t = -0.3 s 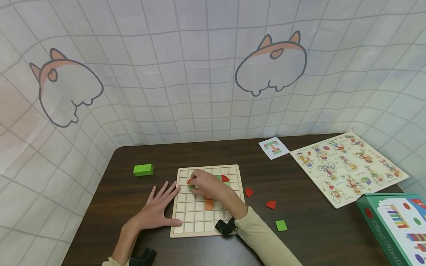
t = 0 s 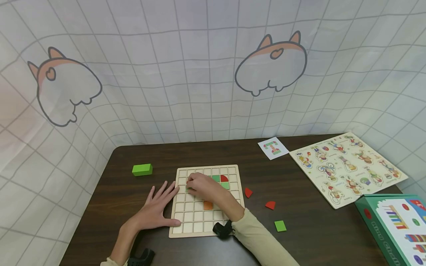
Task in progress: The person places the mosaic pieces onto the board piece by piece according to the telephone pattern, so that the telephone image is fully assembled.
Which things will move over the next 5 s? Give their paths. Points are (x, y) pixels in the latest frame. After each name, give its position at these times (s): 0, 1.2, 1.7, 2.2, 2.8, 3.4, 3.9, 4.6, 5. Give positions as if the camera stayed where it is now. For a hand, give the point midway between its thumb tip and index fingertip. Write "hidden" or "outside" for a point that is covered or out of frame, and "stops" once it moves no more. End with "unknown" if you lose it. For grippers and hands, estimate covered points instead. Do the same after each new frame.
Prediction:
red quarter-circle tile: (248, 193) (248, 193) (248, 193) (249, 195) (207, 198) (198, 207) stops
right hand: (188, 188) (251, 191) (250, 193) (246, 193) (209, 196) (197, 205) (210, 198) (267, 199) (267, 203)

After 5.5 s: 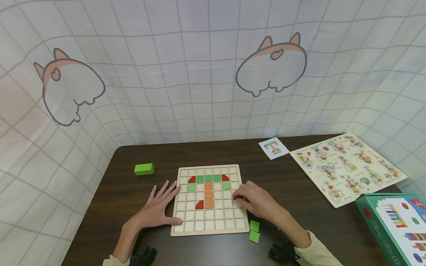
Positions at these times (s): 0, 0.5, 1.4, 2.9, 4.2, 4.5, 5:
red quarter-circle tile: (238, 197) (218, 200) (217, 205) stops
lime green square tile: (281, 224) (281, 224) (281, 224) (280, 223) (199, 215) stops
right hand: (235, 197) (216, 198) (215, 198) (275, 222) (199, 215) (199, 217) (241, 223)

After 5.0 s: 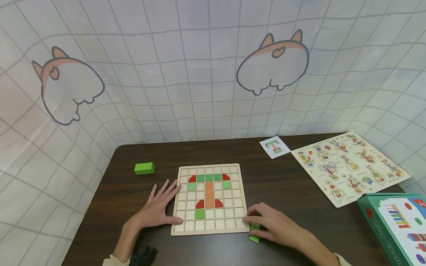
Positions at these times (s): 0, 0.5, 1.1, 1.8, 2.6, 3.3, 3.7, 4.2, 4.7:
lime green square tile: (255, 226) (255, 226) (257, 224) (233, 216) (208, 214) stops
right hand: (242, 223) (252, 222) (257, 222) (231, 214) (209, 215) (247, 233) (250, 235) (256, 239) (252, 233)

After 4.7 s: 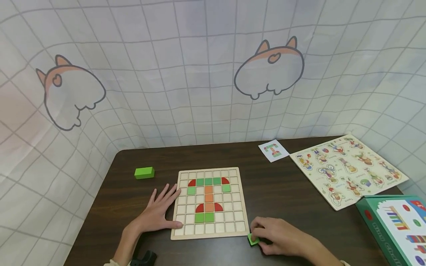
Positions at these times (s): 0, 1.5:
lime green square tile: (253, 239) (218, 217)
right hand: (252, 236) (219, 217)

